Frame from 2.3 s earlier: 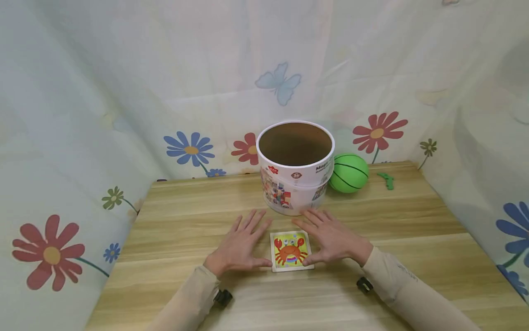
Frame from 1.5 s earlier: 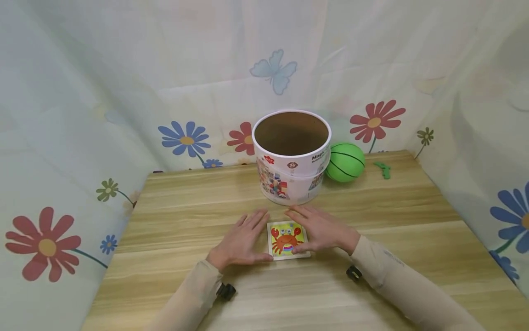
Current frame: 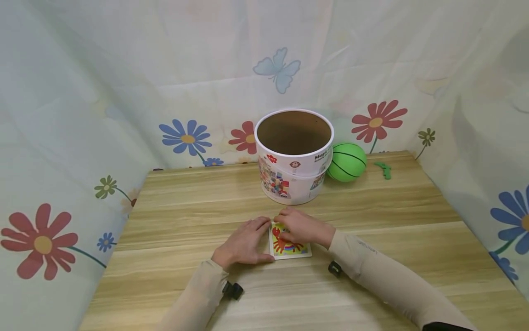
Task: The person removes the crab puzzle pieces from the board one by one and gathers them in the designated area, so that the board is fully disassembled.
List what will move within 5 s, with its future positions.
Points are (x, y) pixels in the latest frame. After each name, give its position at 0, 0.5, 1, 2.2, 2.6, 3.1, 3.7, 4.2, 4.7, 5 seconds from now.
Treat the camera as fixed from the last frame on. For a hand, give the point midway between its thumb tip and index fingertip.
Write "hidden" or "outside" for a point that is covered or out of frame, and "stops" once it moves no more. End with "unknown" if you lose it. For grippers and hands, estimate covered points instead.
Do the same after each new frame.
yellow corner puzzle piece with red crab claw: (277, 229) (277, 230) (276, 230) (277, 229) (277, 229) (277, 228) (275, 228) (276, 228) (282, 225) (287, 222)

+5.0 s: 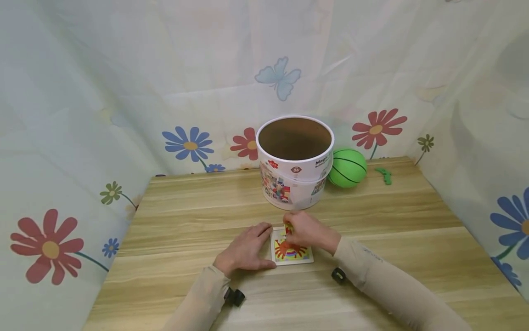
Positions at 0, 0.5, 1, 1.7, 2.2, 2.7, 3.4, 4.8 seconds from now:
yellow corner puzzle piece with red crab claw: (288, 227) (298, 225) (308, 224) (315, 223) (316, 224) (317, 224) (316, 224) hidden
right hand: (281, 230) (291, 228) (301, 227) (308, 227) (310, 227) (311, 227) (309, 226) (287, 228)

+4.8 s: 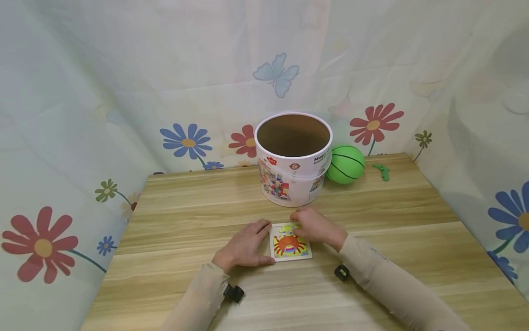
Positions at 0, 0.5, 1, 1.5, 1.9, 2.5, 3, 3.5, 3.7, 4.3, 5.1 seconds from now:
yellow edge puzzle piece with crab eyes: (288, 229) (288, 229) (286, 230) (286, 230) (285, 229) (287, 228) (287, 228) (288, 228) (288, 227) (291, 225) (296, 221)

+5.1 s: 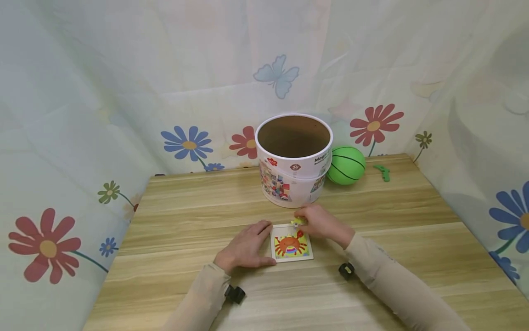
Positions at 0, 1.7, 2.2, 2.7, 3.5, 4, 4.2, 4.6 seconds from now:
yellow edge puzzle piece with crab eyes: (297, 222) (324, 218) (327, 220) (328, 221) (328, 222) (326, 221) hidden hidden
right hand: (289, 222) (318, 216) (322, 217) (322, 218) (322, 220) (316, 218) (310, 219) (305, 220)

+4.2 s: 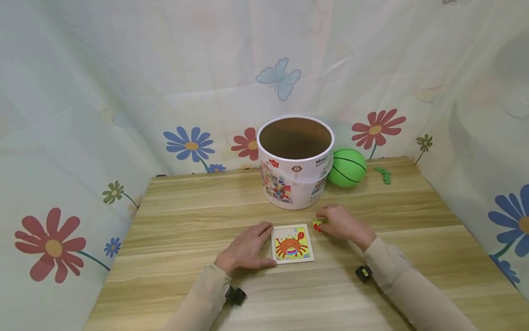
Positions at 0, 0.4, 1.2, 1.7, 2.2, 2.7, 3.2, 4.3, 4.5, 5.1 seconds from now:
right hand: (311, 220) (306, 222) (294, 227) (290, 232) stops

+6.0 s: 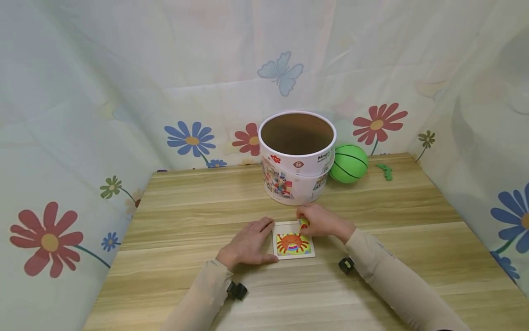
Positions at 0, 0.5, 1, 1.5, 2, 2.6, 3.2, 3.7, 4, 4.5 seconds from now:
yellow corner puzzle piece with red crab claw: (304, 222) (312, 218) (319, 216) (326, 212) (338, 209) (344, 211) (349, 214) (349, 217) stops
right hand: (294, 224) (302, 219) (307, 216) (315, 211) (326, 209) (334, 212) (339, 214) stops

